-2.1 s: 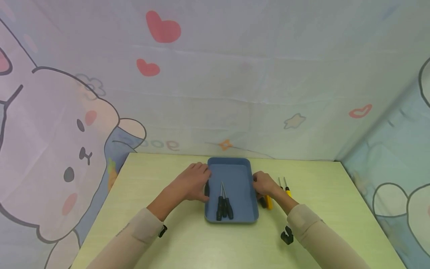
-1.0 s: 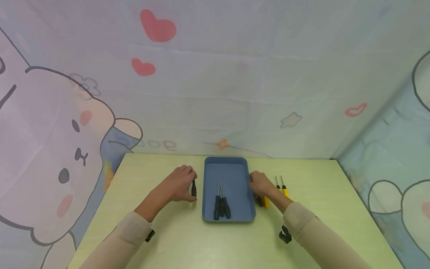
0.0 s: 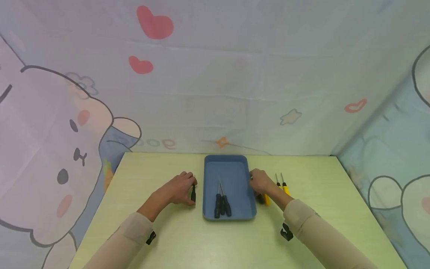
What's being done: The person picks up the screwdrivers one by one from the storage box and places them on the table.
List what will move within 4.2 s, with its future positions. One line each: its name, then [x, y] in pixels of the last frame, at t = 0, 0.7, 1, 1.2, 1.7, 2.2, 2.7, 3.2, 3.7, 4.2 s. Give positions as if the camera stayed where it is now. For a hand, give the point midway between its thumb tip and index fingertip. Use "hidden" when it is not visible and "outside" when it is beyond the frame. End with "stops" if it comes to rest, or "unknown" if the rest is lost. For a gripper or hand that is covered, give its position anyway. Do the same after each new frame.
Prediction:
left hand: [195, 191] [196, 194] [196, 194] [197, 194] [197, 194] [197, 193] [197, 194] [196, 191] [204, 183] [213, 185]

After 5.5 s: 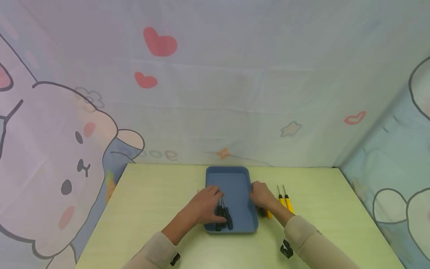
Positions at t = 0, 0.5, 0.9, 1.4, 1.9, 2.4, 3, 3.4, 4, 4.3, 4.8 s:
long black screwdriver: [227, 213] [227, 213] [227, 213] [228, 215] [229, 216] [229, 215] [229, 214] [230, 210] [228, 207] [225, 204] [220, 201]
left hand: [223, 203] [227, 208] [228, 211] [228, 212] [229, 213] [229, 214] [229, 213] [229, 210] [228, 209] [225, 207] [221, 204]

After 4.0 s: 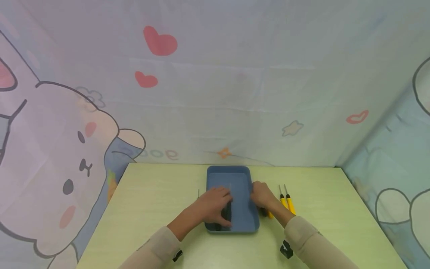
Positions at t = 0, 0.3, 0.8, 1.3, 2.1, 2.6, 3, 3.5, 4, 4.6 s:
long black screwdriver: [229, 206] [226, 204] [221, 201] [214, 199] [207, 196] [203, 193] [198, 192] [196, 192] [193, 193] [192, 196]
left hand: [229, 208] [226, 206] [222, 204] [216, 202] [209, 198] [205, 195] [201, 195] [198, 195] [195, 197] [193, 199]

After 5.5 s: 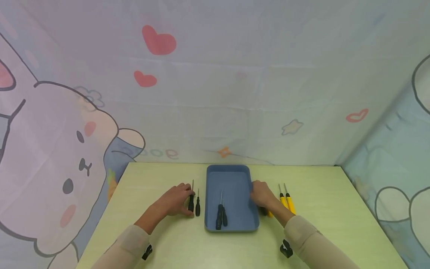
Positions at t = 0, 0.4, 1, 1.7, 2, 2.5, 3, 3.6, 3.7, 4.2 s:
left hand: [193, 201] [194, 201] [195, 201] [200, 195] [203, 194] [208, 195] [214, 199] [219, 201] [220, 201] [224, 205]

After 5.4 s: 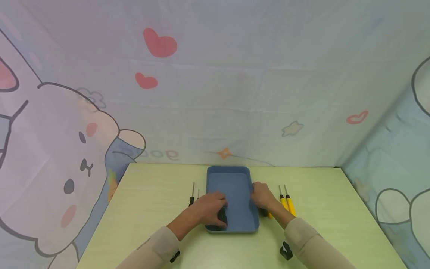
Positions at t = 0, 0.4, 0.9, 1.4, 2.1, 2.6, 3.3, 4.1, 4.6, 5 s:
short black screwdriver: [224, 214] [228, 214] [231, 215] [231, 215] [228, 218] [228, 218] [227, 215] [226, 209] [224, 205] [223, 202]
left hand: [224, 212] [226, 213] [230, 212] [230, 211] [228, 212] [227, 213] [227, 213] [226, 207] [224, 205] [223, 203]

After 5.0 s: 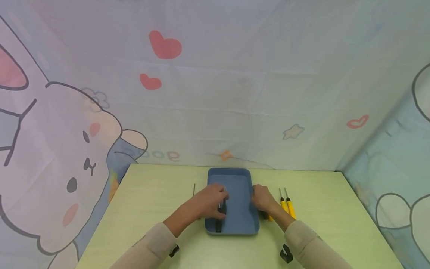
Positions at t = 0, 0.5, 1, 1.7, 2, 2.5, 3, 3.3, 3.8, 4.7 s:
short black screwdriver: [224, 203] [223, 202] [218, 201] [211, 199] [209, 199] [206, 197] [200, 195] [198, 193] [193, 190] [186, 195]
left hand: [224, 204] [222, 203] [218, 202] [213, 199] [211, 199] [207, 197] [202, 195] [199, 194] [195, 191] [188, 195]

